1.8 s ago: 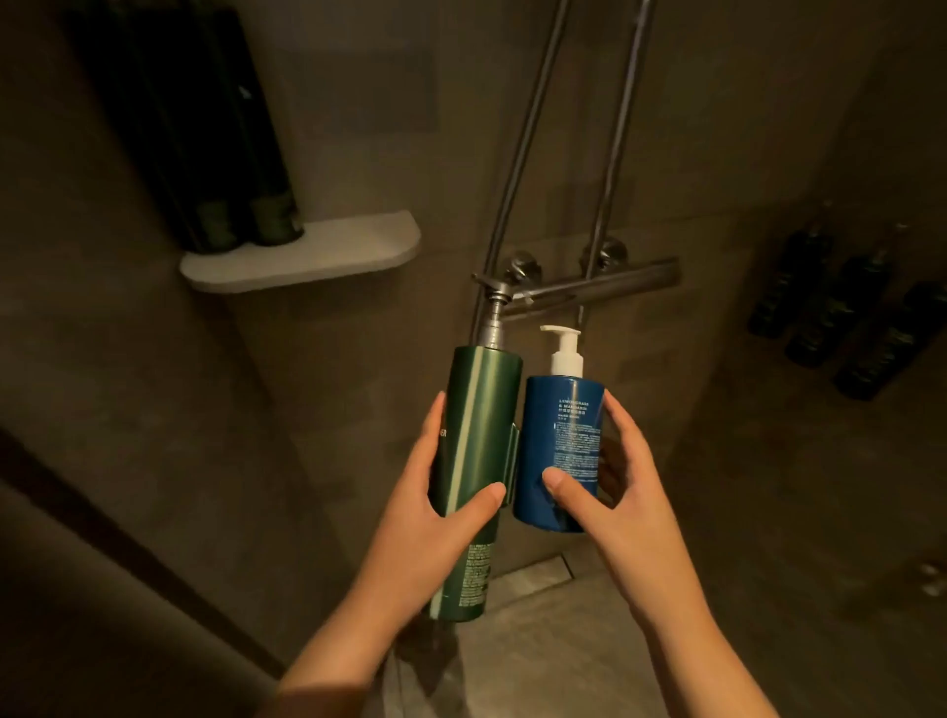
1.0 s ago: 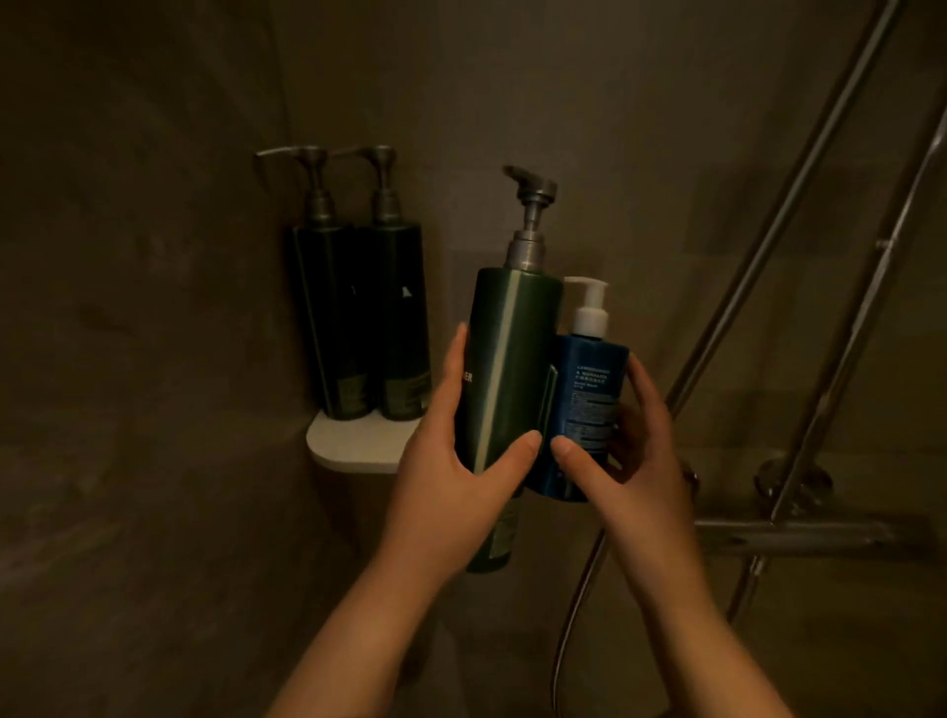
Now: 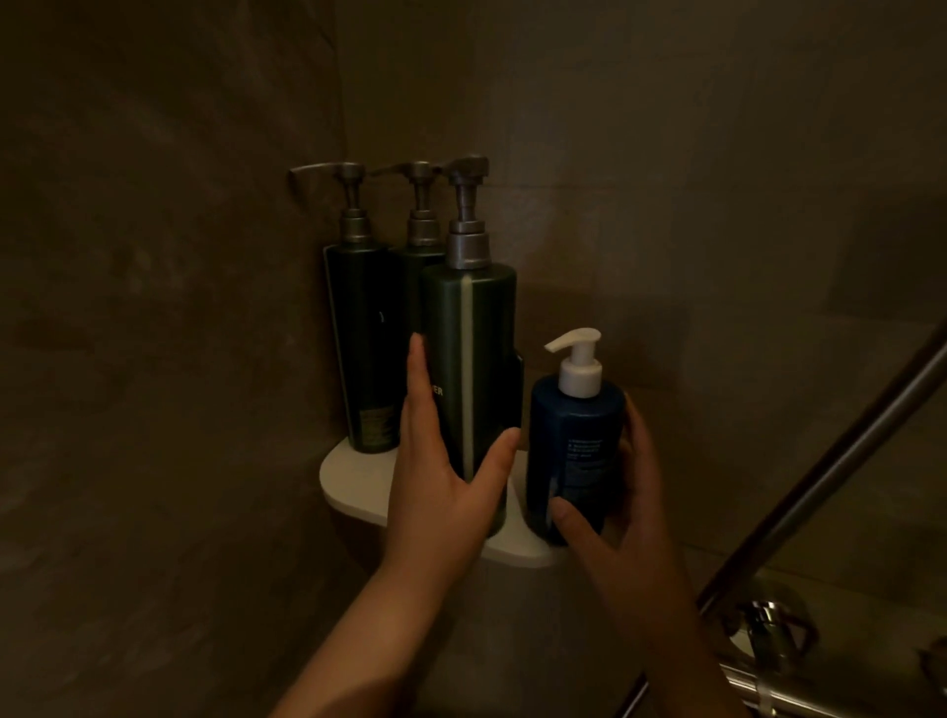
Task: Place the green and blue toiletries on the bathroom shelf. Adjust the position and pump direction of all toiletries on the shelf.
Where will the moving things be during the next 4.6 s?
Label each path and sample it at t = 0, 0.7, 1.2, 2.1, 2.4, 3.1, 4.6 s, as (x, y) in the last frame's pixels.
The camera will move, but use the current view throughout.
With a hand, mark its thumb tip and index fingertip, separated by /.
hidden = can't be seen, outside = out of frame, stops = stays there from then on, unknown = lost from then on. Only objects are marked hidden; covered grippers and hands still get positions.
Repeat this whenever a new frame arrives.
green conditioner pump bottle: (471, 378) (471, 379) (491, 365) (497, 353) (486, 361) stops
blue bottle with white pump: (574, 447) (573, 448) (568, 430) (567, 418) stops
green shampoo pump bottle: (364, 335) (364, 335) (364, 335) (364, 335) (364, 335) (367, 330) (374, 359)
left hand: (525, 429)/(416, 332) (483, 516)/(470, 427) (491, 494)/(502, 404) (520, 486)/(514, 418) (472, 465)/(452, 391) (402, 394)/(326, 323) (391, 441)/(282, 359)
right hand: (545, 503)/(625, 407) (556, 531)/(612, 454) (562, 509)/(604, 445) (570, 486)/(606, 424) (554, 465)/(568, 401) (347, 204)/(334, 144) (334, 180)/(284, 159)

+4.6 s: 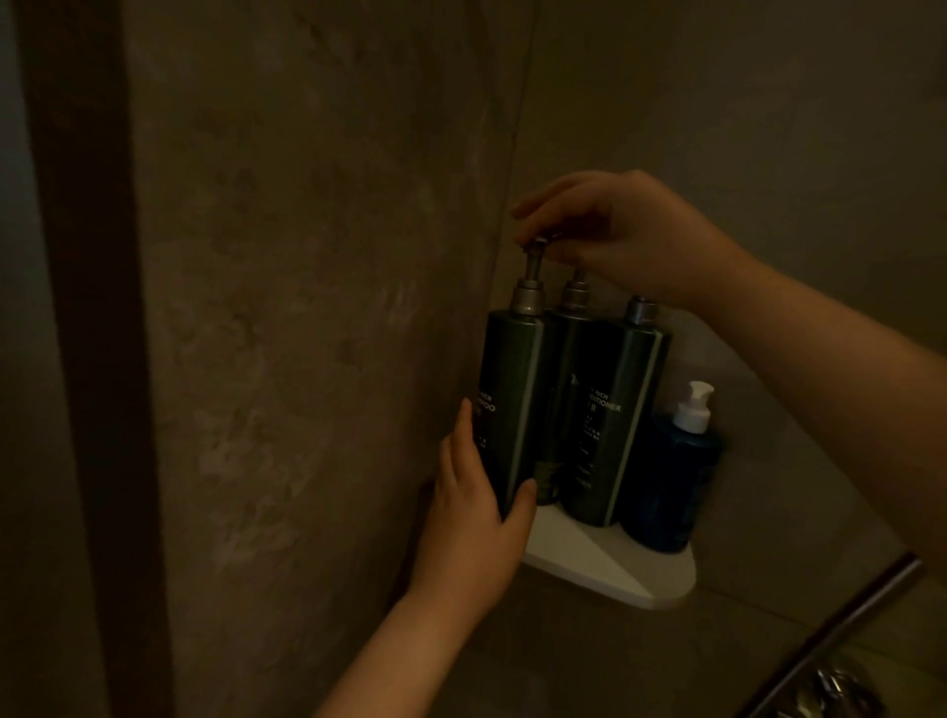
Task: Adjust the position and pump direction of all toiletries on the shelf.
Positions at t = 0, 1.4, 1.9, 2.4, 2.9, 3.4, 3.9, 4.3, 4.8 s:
left hand: (541, 476)/(467, 393) (554, 468)/(497, 407) (545, 479)/(481, 407) (547, 476)/(477, 408) (542, 470)/(472, 404) (536, 470)/(465, 407) (534, 469)/(465, 407) (535, 468)/(466, 404) (526, 504)/(479, 418)
right hand: (543, 255)/(512, 235) (553, 258)/(528, 232) (555, 255)/(519, 221) (568, 253)/(533, 227) (554, 248)/(528, 224) (548, 247)/(527, 227) (548, 250)/(527, 227) (550, 248)/(526, 224) (569, 249)/(525, 219)

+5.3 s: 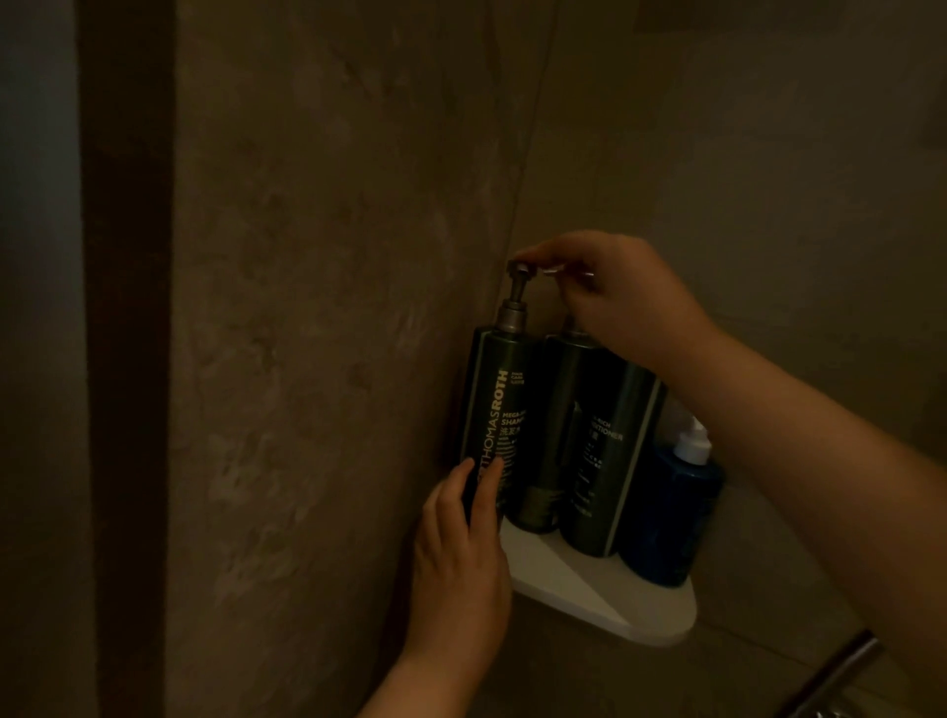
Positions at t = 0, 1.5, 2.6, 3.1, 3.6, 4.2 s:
green body cleanser pump bottle: (555, 420) (555, 420) (562, 433) (561, 445) (552, 447) (554, 447)
left hand: (498, 558)/(490, 464) (521, 520)/(497, 452) (530, 530)/(496, 459) (559, 532)/(506, 450) (565, 541)/(500, 460) (549, 534)/(493, 456)
right hand: (571, 277)/(515, 253) (574, 269)/(547, 236) (588, 280)/(563, 268) (616, 288)/(584, 278) (600, 291)/(569, 270) (596, 293)/(567, 263)

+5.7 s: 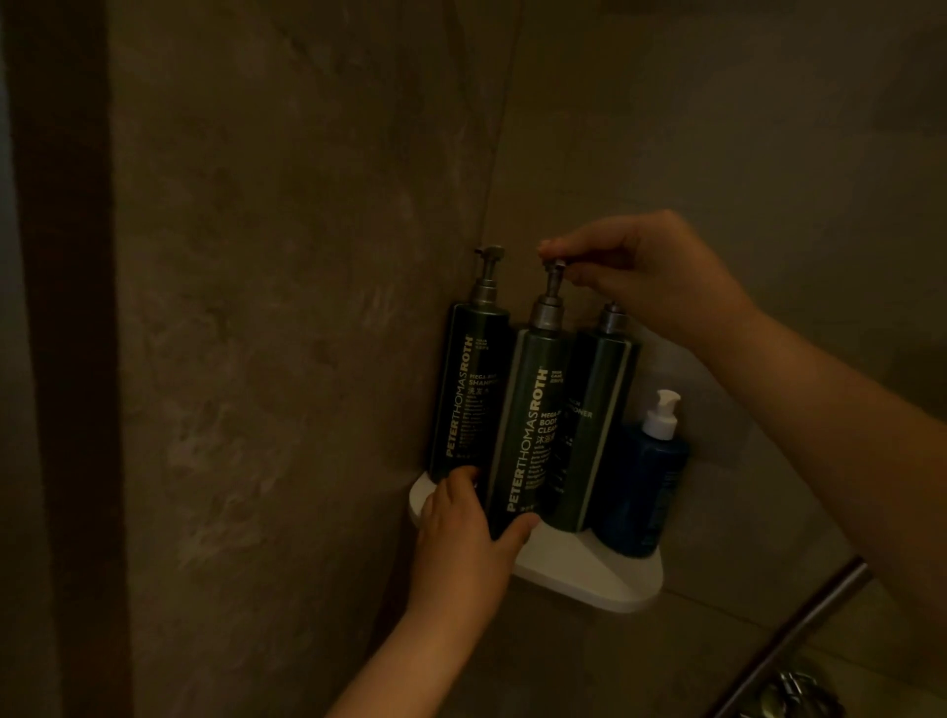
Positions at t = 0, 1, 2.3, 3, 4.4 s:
green body cleanser pump bottle: (530, 420) (529, 420) (526, 406) (527, 399) (525, 396)
left hand: (536, 506)/(475, 452) (533, 509)/(476, 450) (537, 536)/(520, 470) (542, 525)/(522, 459) (570, 535)/(540, 459)
right hand: (563, 273)/(539, 236) (568, 267)/(551, 255) (594, 259)/(542, 245) (570, 263)/(542, 254) (623, 284)/(592, 255)

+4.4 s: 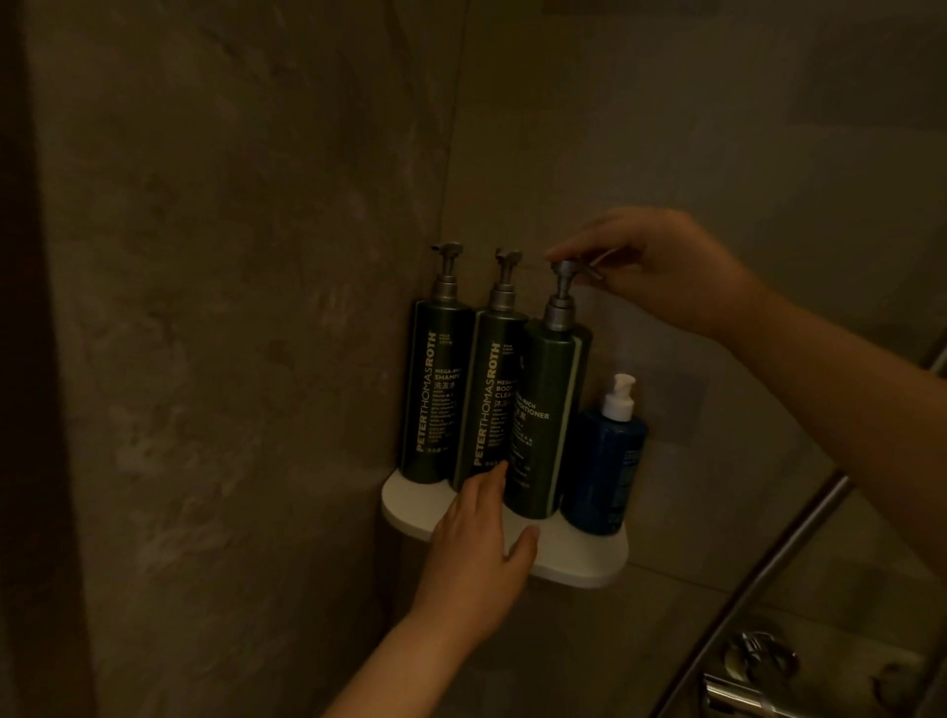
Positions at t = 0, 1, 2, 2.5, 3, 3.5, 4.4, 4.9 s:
green conditioner pump bottle: (545, 407) (543, 426) (536, 424) stops
left hand: (539, 518)/(508, 447) (552, 529)/(506, 447) (539, 517)/(500, 437) (549, 512)/(484, 444) (538, 512)/(486, 425) (542, 511)/(487, 422) (543, 513)/(490, 429) (539, 530)/(488, 443)
right hand: (574, 274)/(544, 248) (581, 281)/(555, 240) (576, 277)/(549, 235) (560, 272)/(544, 238) (564, 267)/(543, 243) (563, 267)/(542, 240) (567, 267)/(544, 239) (585, 299)/(583, 257)

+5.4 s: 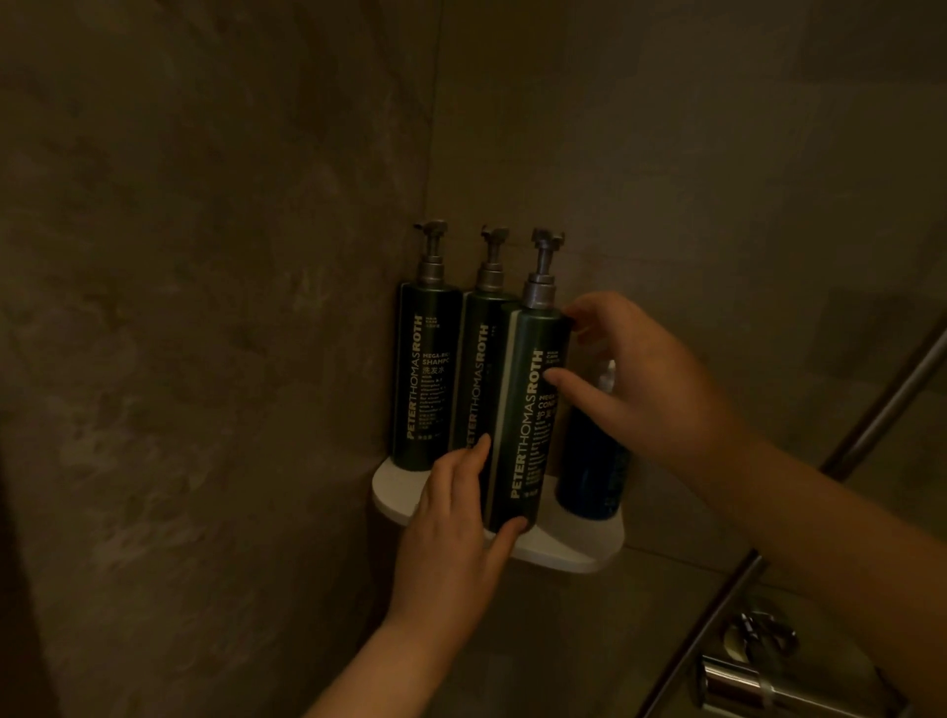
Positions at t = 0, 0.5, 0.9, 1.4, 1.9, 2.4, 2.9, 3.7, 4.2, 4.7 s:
green conditioner pump bottle: (528, 403) (543, 397) (545, 393) (542, 385) stops
blue bottle with white pump: (595, 452) (595, 452) (595, 452) (595, 452) (618, 434) (621, 444) (623, 465) (620, 471) (618, 472) (625, 478)
left hand: (530, 519)/(493, 430) (535, 505)/(503, 429) (535, 494)/(512, 429) (527, 481)/(511, 428) (582, 490)/(571, 447) (608, 504)/(577, 439) (618, 505)/(575, 427) (634, 520)/(569, 457) (633, 519)/(564, 466) (620, 525)/(575, 444)
right hand: (548, 371)/(558, 312) (543, 376)/(568, 313) (549, 371)/(574, 309) (552, 357)/(570, 305) (625, 365)/(601, 353) (624, 376)/(605, 358) (623, 380)/(602, 371) stops

